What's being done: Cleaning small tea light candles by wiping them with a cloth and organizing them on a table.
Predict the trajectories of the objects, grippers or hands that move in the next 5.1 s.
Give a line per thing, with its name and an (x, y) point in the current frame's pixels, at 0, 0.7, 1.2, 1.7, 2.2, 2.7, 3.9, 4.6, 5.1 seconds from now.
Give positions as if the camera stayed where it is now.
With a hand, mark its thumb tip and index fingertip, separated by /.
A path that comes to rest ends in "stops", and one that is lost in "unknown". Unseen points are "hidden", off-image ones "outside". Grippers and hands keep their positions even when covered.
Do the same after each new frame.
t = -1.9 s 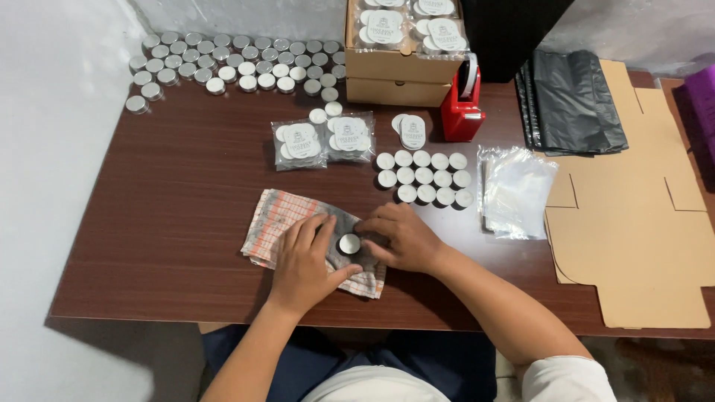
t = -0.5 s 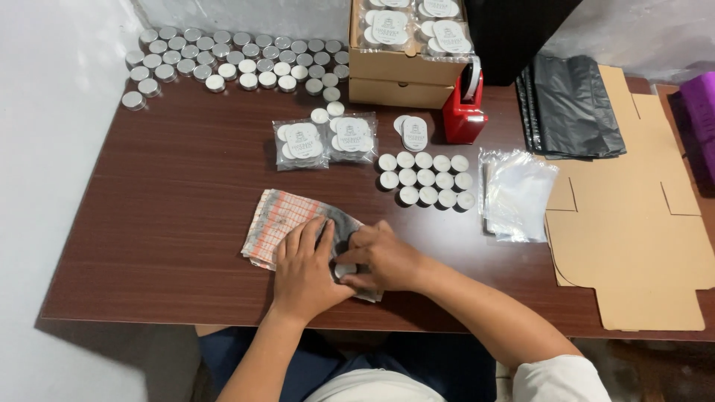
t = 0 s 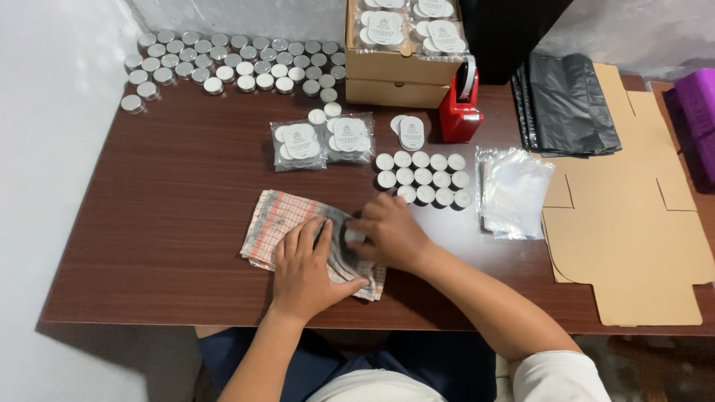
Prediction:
white tea light candle: (355, 236) (343, 267) (358, 226) (347, 262) (351, 252) (360, 223) (350, 247) (353, 249) (372, 212)
right hand: (350, 248)/(353, 229) (341, 278)/(337, 261) (355, 234)/(357, 218) (345, 273)/(342, 254) (349, 264)/(347, 246) (358, 233)/(359, 218) (343, 257)/(348, 239) (351, 260)/(347, 240) (370, 216)/(369, 204)

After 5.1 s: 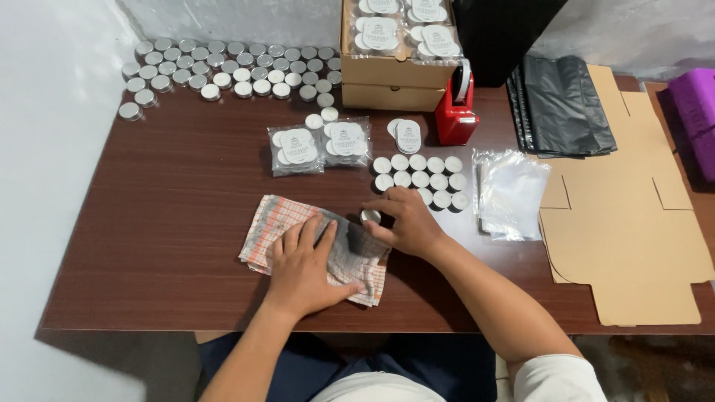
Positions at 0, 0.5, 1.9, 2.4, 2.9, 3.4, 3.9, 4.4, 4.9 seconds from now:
white tea light candle: (370, 217) (371, 218) (352, 241) (345, 257) (363, 222) (342, 263) (349, 240) (353, 237) (344, 267)
left hand: (362, 288)/(333, 226) (322, 215)/(314, 213) (352, 283)/(339, 217) (346, 285)/(340, 215) (355, 286)/(338, 215) (348, 289)/(340, 215) (353, 288)/(339, 215) (353, 290)/(339, 215) (346, 293)/(339, 216)
right hand: (367, 221)/(367, 209) (366, 224)/(364, 207) (351, 252)/(348, 236) (342, 266)/(338, 250) (358, 228)/(359, 213) (341, 273)/(335, 255) (344, 252)/(344, 236) (349, 250)/(349, 232) (346, 278)/(338, 263)

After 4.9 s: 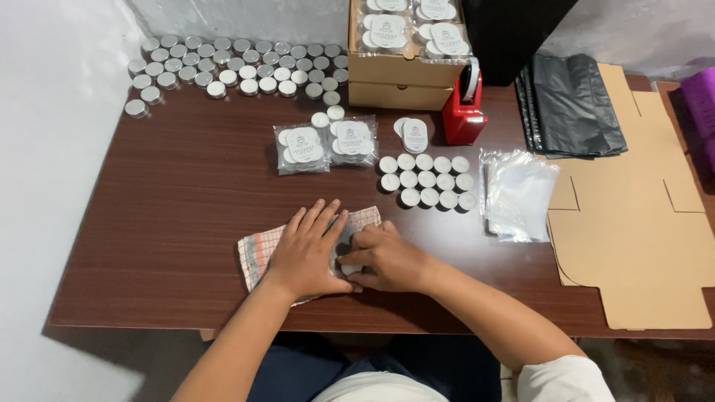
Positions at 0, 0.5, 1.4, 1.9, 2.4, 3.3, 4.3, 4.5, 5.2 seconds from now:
white tea light candle: (351, 267) (365, 240) (360, 238) (355, 250) (352, 272) (350, 263) (353, 266) (370, 230) (349, 272)
right hand: (353, 278)/(344, 262) (363, 255)/(359, 238) (358, 250)/(355, 234) (353, 262)/(350, 246) (353, 281)/(344, 268) (350, 274)/(342, 257) (353, 275)/(345, 262) (364, 253)/(363, 235) (352, 274)/(345, 260)

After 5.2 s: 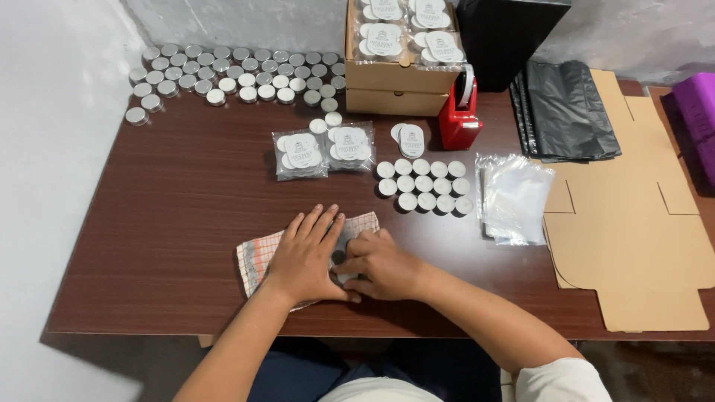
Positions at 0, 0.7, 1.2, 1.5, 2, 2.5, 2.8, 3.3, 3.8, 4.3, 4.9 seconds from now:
white tea light candle: (346, 276) (347, 271) (357, 243) (359, 239) (347, 267) (354, 247) (359, 240) (352, 254) (351, 259) (366, 224) (362, 229)
right hand: (349, 278)/(342, 264) (347, 280)/(340, 266) (356, 255)/(355, 240) (357, 251)/(355, 235) (348, 277)/(347, 263) (352, 258)/(350, 245) (357, 251)/(358, 238) (352, 264)/(350, 250) (349, 269)/(345, 253) (360, 230)/(365, 218) (357, 238)/(362, 223)

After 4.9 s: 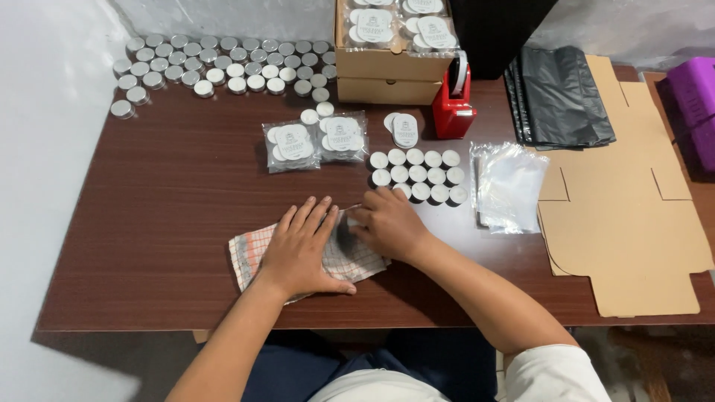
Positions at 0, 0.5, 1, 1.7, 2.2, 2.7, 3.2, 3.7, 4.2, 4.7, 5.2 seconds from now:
white tea light candle: (356, 222) (350, 235) (366, 222) (385, 224) (363, 229) (354, 255) (356, 234) (355, 233) (357, 263) (367, 235) (379, 207)
right hand: (351, 231)/(356, 217) (352, 237)/(339, 226) (380, 215)/(356, 211) (397, 215)/(364, 219) (363, 235)/(353, 217) (355, 268)/(353, 248) (355, 250)/(356, 228) (355, 250)/(355, 229) (359, 276)/(356, 256) (371, 221)/(355, 226) (374, 221)/(377, 190)

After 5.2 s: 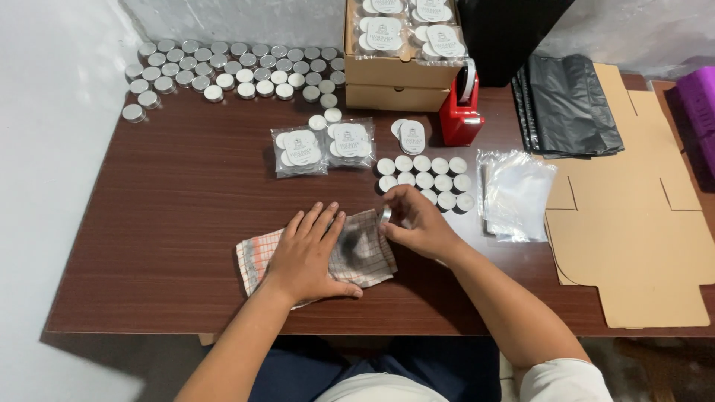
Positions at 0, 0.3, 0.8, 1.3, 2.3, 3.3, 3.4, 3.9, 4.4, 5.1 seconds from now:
white tea light candle: (317, 122) (317, 122) (317, 122) (317, 122) (318, 122) (327, 254) (327, 255) (322, 253) (322, 262) (323, 267)
left hand: (362, 298)/(342, 216) (362, 297)/(342, 216) (362, 298)/(343, 217) (349, 300)/(338, 213) (320, 122)/(306, 122) (331, 262)/(329, 241) (331, 261)/(327, 241) (347, 311)/(329, 288) (348, 313)/(331, 292) (348, 312)/(332, 294)
right hand: (380, 228)/(384, 197) (392, 216)/(391, 197) (391, 215)/(390, 202) (347, 277)/(341, 233) (345, 273)/(333, 231) (346, 276)/(341, 226) (345, 276)/(340, 226) (343, 261)/(335, 233) (320, 277)/(313, 254) (325, 281)/(316, 260)

